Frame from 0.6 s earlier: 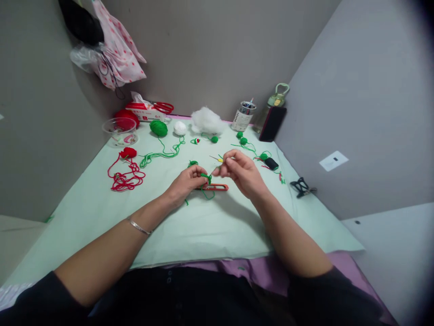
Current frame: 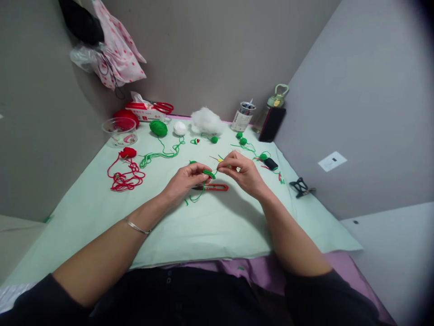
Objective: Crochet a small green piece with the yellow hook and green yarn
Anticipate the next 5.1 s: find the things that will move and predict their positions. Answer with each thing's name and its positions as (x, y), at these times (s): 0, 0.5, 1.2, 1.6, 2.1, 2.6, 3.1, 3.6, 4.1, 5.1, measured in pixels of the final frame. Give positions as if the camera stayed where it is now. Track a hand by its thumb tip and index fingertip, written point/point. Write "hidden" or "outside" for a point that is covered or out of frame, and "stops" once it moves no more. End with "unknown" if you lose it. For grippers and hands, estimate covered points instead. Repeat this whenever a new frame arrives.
thin metal yarn needle: (216, 172) (216, 174) (215, 176) (216, 174) (216, 171) (217, 167) (239, 150) (217, 172) (217, 174) hidden
right hand: (219, 168)/(217, 170) (220, 170)/(217, 173) (215, 172)/(216, 173) (214, 174)/(207, 174) (210, 176)/(206, 177) (217, 166)/(218, 169) (244, 146)/(242, 151) (222, 170)/(218, 172) (222, 171)/(218, 174) (211, 177)/(207, 180)

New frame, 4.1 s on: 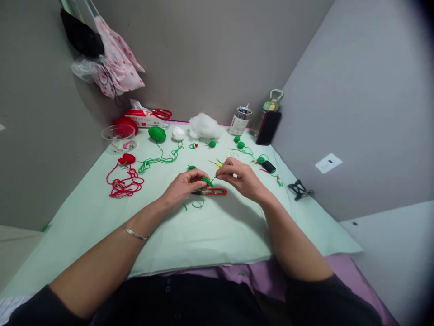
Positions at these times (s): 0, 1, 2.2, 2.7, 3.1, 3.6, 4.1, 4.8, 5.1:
thin metal yarn needle: (214, 178) hidden (213, 173) (214, 175) (212, 177) (215, 173) (219, 169) (213, 172) (212, 173)
right hand: (219, 175)/(216, 178) (209, 182)/(205, 185) (220, 172)/(216, 174) (220, 173)/(216, 175) (218, 176)/(213, 178) (210, 179)/(205, 179) (222, 165)/(223, 168) (218, 173)/(216, 176) (218, 174)/(216, 177)

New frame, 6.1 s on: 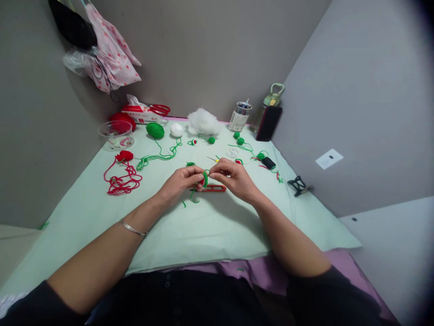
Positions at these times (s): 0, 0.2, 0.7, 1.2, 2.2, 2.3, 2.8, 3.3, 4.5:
red, white and green crocheted watermelon slice: (205, 179) (205, 178) (205, 181) (205, 189) (202, 186) (202, 186) (202, 183) (204, 186) (201, 175)
left hand: (206, 175)/(207, 178) (206, 174)/(205, 175) (207, 176)/(203, 178) (210, 184)/(206, 185) (209, 179)/(204, 184) (209, 178)/(204, 183) (207, 179)/(201, 181) (210, 182)/(207, 185) (203, 171)/(204, 170)
right hand: (210, 175)/(209, 178) (212, 174)/(209, 172) (209, 175)/(211, 174) (207, 179)/(205, 183) (207, 177)/(205, 184) (207, 179)/(204, 185) (206, 177)/(201, 182) (211, 165)/(211, 169) (214, 172)/(211, 174)

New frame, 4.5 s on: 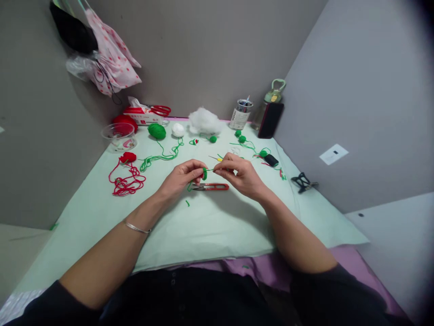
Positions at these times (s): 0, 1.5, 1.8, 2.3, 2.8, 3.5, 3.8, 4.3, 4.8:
red, white and green crocheted watermelon slice: (203, 174) (208, 185) (207, 174) (210, 180) (205, 179) (193, 171) (193, 168) (197, 170) (198, 172)
red thread snips: (213, 187) (213, 187) (213, 187) (213, 187) (213, 187) (208, 185) (217, 170) stops
thin metal yarn needle: (210, 170) hidden (214, 169) (220, 160) (231, 156) hidden hidden hidden hidden
left hand: (206, 170)/(206, 169) (212, 177)/(206, 179) (205, 178)/(211, 172) (215, 181)/(215, 182) (213, 177)/(210, 177) (202, 169)/(201, 166) (202, 170)/(200, 163) (206, 174)/(205, 164) (208, 177)/(207, 165)
right hand: (217, 170)/(213, 173) (209, 176)/(209, 178) (214, 167)/(216, 170) (216, 161)/(220, 165) (229, 150)/(235, 157) (215, 185)/(211, 188) (219, 170)/(219, 177) (213, 169)/(213, 182) (212, 169)/(213, 182)

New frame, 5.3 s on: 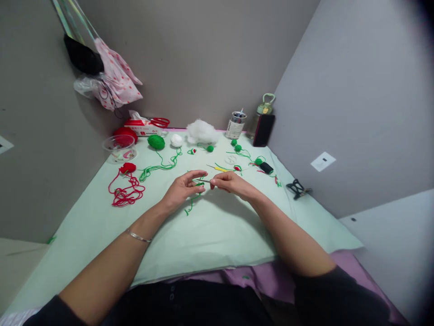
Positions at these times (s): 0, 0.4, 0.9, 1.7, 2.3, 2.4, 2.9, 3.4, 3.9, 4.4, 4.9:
red, white and green crocheted watermelon slice: (194, 183) (176, 191) (167, 158) stops
red, white and green crocheted watermelon slice: (238, 168) (238, 168) (238, 168) (238, 168) (238, 168) (238, 168) (239, 167) (240, 167) (205, 183) (205, 182) (202, 180)
short green yarn scrap: hidden hidden (198, 181) (208, 183) (211, 180) (216, 174) (228, 165) (239, 172) stops
left hand: (206, 188)/(206, 173) (187, 186)/(190, 170) (190, 179)/(194, 172) (208, 189)/(205, 193) (210, 193)/(206, 193) (211, 194)/(207, 195) (204, 182)/(197, 190) (207, 188)/(204, 193) (208, 186)/(203, 183) (206, 184)/(200, 181) (205, 183)/(203, 179)
right hand: (210, 180)/(213, 190) (211, 181)/(206, 181) (204, 182)/(202, 187) (210, 172)/(212, 176) (217, 165)/(219, 169) (219, 163)/(220, 168) (230, 154)/(231, 160) (239, 160)/(240, 159) (205, 185)/(205, 188) (205, 185)/(205, 186) (217, 174)/(209, 164)

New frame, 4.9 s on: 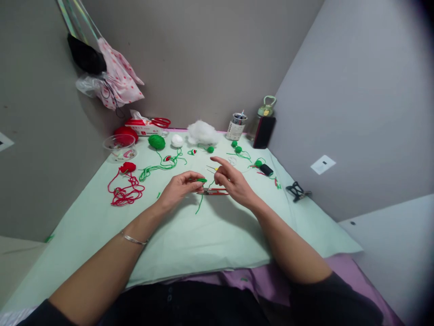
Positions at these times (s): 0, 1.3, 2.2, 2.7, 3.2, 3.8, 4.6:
left hand: (205, 184)/(203, 179) (206, 188)/(207, 187) (203, 182)/(199, 185) (201, 178)/(197, 177) (199, 178)/(197, 177) (204, 180)/(197, 178) (207, 186)/(199, 185)
right hand: (217, 175)/(209, 164) (212, 180)/(208, 183) (199, 188)/(197, 190) (211, 182)/(212, 185) (215, 194)/(214, 196) (213, 180)/(205, 179) (212, 183)/(200, 184)

